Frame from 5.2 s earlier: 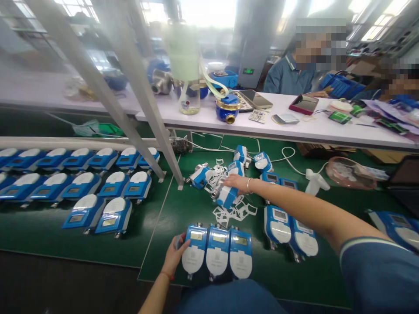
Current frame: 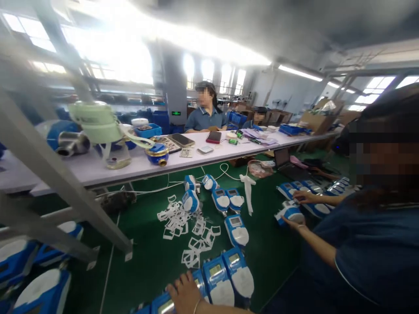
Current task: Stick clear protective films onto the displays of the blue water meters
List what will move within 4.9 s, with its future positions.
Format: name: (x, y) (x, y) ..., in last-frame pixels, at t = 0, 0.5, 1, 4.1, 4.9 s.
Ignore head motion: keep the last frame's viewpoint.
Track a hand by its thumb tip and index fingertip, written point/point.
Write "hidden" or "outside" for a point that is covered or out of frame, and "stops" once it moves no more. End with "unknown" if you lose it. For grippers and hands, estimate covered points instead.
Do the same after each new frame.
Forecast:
stack of clear protective films: hidden hidden (200, 294) hidden (234, 302)
right hand: outside/(166, 285) (164, 301)/(164, 276) (209, 282)/(206, 264) unknown

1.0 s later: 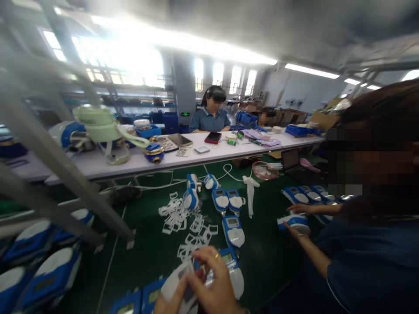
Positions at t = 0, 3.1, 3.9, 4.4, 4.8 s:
stack of clear protective films: (178, 286) hidden (215, 301) (228, 288) (236, 293)
clear protective display film: hidden hidden (221, 274) (245, 259) (246, 265)

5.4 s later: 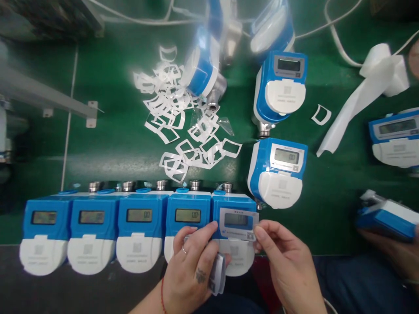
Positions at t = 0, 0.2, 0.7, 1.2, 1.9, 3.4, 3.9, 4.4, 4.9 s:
stack of clear protective films: (217, 274) (217, 277) (219, 270) (221, 268) (222, 265) (222, 265) (223, 266) (220, 286) (184, 292)
clear protective display film: (238, 223) (237, 223) (236, 222) (235, 222) (235, 221) (235, 221) (235, 220) (233, 220) (241, 213)
left hand: (222, 252)/(219, 247) (222, 252)/(218, 249) (219, 250)/(221, 247) (217, 250)/(222, 246) (215, 248)/(223, 245) (220, 249)/(225, 244) (220, 248)/(225, 245) (218, 265)/(225, 259) (201, 270)/(205, 263)
right hand: (254, 228)/(255, 233) (253, 228)/(254, 234) (251, 230)/(254, 235) (246, 222)/(251, 222) (250, 226)/(252, 232) (248, 221)/(254, 232) (247, 222)/(255, 233) (237, 208)/(244, 192) (245, 208)/(243, 205)

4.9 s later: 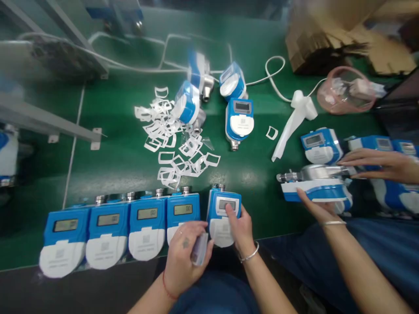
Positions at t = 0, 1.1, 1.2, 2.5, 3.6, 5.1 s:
blue water meter with white lid: (223, 217) (356, 236) stops
stack of clear protective films: (200, 249) (200, 258) (200, 260) outside outside hidden
clear protective display film: (227, 206) (276, 141) (276, 141) (276, 141) hidden hidden
left hand: (207, 237)/(209, 233) (212, 253)/(213, 235) (212, 254)/(213, 234) (193, 295)/(206, 268) outside/(177, 307) unknown
right hand: (229, 202)/(228, 201) (229, 246)/(223, 236) (231, 250)/(223, 241) (213, 289)/(209, 301) unknown

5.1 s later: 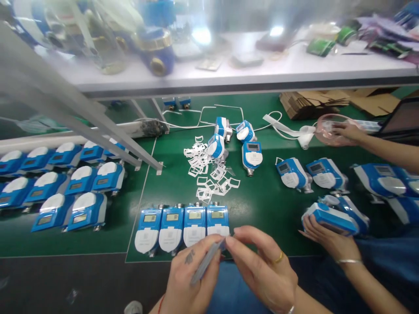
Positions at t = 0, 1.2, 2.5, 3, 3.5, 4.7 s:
stack of clear protective films: (206, 262) (197, 293) (188, 253) (183, 253) stops
left hand: (216, 252)/(226, 241) (213, 274)/(225, 253) (198, 242)/(203, 224) (194, 241)/(202, 227) (195, 239)/(204, 229) (195, 240)/(204, 225)
right hand: (241, 248)/(226, 238) (248, 273)/(229, 258) (223, 245)/(213, 247) (227, 252)/(207, 235) (212, 232)/(205, 234) (217, 238)/(202, 234)

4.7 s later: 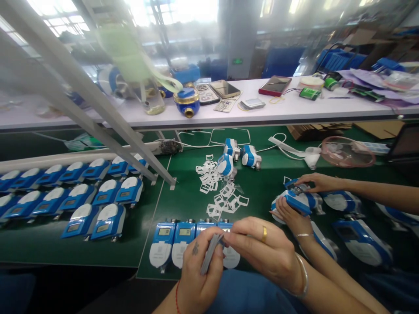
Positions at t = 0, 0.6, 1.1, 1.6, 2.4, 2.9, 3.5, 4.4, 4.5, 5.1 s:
blue water meter with white lid: (229, 244) (229, 244) (229, 244) (229, 244) (229, 244) (229, 244) (229, 244) (237, 247) stops
stack of clear protective films: (210, 253) (207, 254) (207, 254) (192, 249) (177, 221) (195, 229) (228, 265) (235, 272) (231, 265) (231, 267)
clear protective display film: hidden hidden hidden hidden (199, 251) (206, 223) (240, 252) (256, 233) (251, 244) (240, 246)
left hand: (216, 246)/(224, 234) (214, 246)/(223, 235) (213, 246)/(221, 237) (197, 245)/(206, 232) (160, 215)/(180, 210) (210, 231)/(197, 218) (240, 265)/(232, 250) (239, 264)/(234, 260) (235, 259)/(231, 255) (235, 262)/(231, 255)
right hand: (235, 243)/(225, 238) (241, 254)/(226, 238) (236, 249)/(224, 239) (218, 235)/(210, 225) (203, 269)/(199, 276) (211, 216)/(213, 216) (250, 248)/(251, 254) (259, 230)/(260, 235) (257, 238)/(259, 244) (247, 244)/(248, 247)

